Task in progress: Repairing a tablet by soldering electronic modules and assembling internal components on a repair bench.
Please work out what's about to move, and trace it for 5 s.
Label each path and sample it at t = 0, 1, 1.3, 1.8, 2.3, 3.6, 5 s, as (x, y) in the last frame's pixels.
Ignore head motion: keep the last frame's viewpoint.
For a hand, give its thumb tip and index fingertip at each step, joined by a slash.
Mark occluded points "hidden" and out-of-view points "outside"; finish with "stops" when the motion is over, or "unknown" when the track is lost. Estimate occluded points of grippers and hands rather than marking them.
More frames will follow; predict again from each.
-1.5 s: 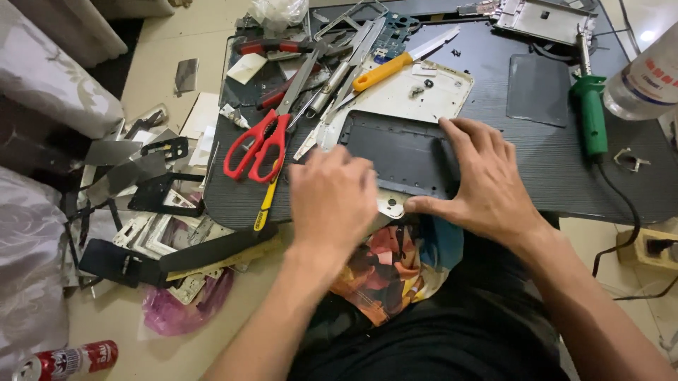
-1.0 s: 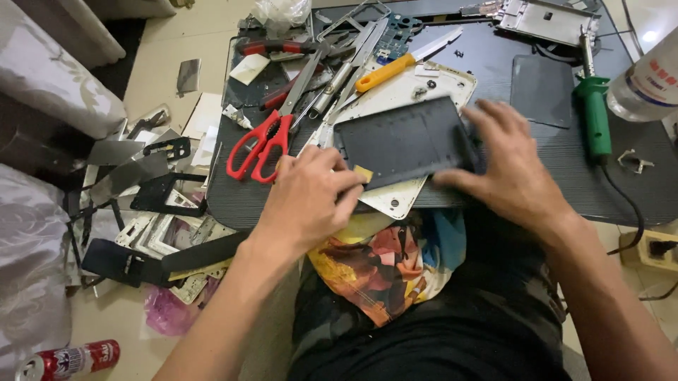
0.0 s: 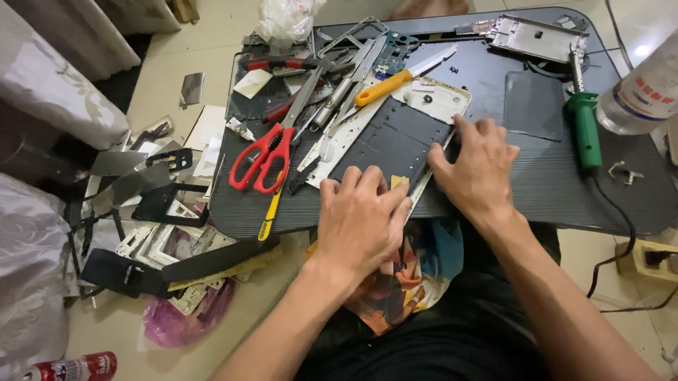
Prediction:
black perforated plastic panel: (390, 151) (390, 144) (390, 149) (391, 148) (391, 142) (396, 149) (422, 187)
small yellow sandpaper piece: (399, 184) (406, 170) (400, 188) (407, 169) (412, 159) (405, 164) (398, 151)
left hand: (408, 200)/(405, 188) (411, 185)/(408, 176) (405, 205)/(403, 194) (408, 184)/(406, 179) (412, 172)/(411, 169) (408, 181)/(410, 168) (400, 165)/(405, 166)
right hand: (438, 147)/(455, 118) (434, 147)/(439, 120) (439, 145)/(440, 120) (436, 147)/(439, 123) (435, 145)/(438, 121) (442, 133)/(455, 120) (444, 163)/(444, 159)

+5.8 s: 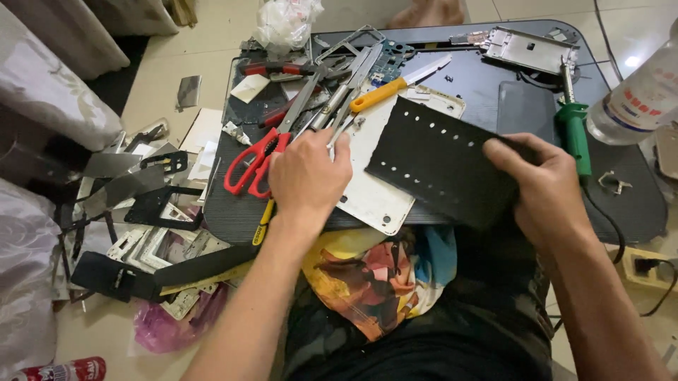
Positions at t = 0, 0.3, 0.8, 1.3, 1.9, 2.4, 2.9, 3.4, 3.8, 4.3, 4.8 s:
black perforated plastic panel: (445, 163) (460, 153) (453, 158) (452, 151) (451, 145) (447, 153) (444, 155) (448, 154) (445, 154) (443, 154) (439, 152)
slim metal blade tool: (339, 132) (357, 122) (356, 130) (338, 136) (358, 154) (373, 132) (357, 125) (380, 135) (351, 122) (353, 100) (352, 72)
left hand: (342, 137)/(328, 138) (348, 119)/(337, 117) (349, 150)/(335, 162) (361, 151)/(356, 153) (371, 148)/(371, 134) (390, 127)/(389, 118) (376, 111)/(375, 109) (396, 124)/(401, 114) (376, 107)/(373, 106) (371, 92)/(370, 94) (371, 80)/(367, 84)
right hand: (493, 147)/(488, 141) (513, 135)/(510, 139) (496, 144)/(497, 142) (510, 130)/(501, 140) (483, 140)/(495, 133) (470, 135)/(486, 144) (468, 138)/(484, 147) (470, 140)/(490, 148) (471, 139)/(487, 148) (467, 139)/(484, 147) (465, 139)/(484, 146)

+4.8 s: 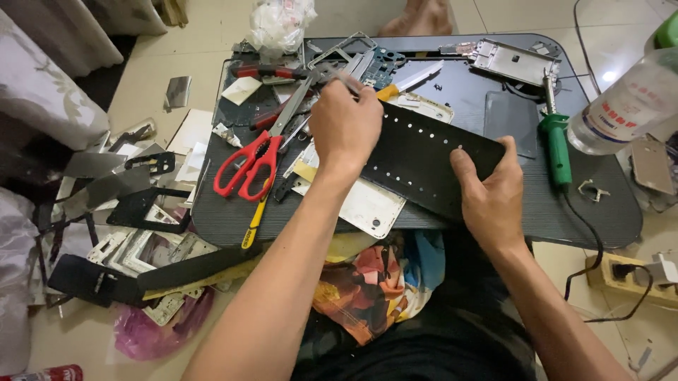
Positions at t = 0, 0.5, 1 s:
slim metal blade tool: (345, 80) (363, 117) (369, 120)
left hand: (364, 89)/(359, 93) (391, 129)/(394, 126) (389, 116)/(386, 111)

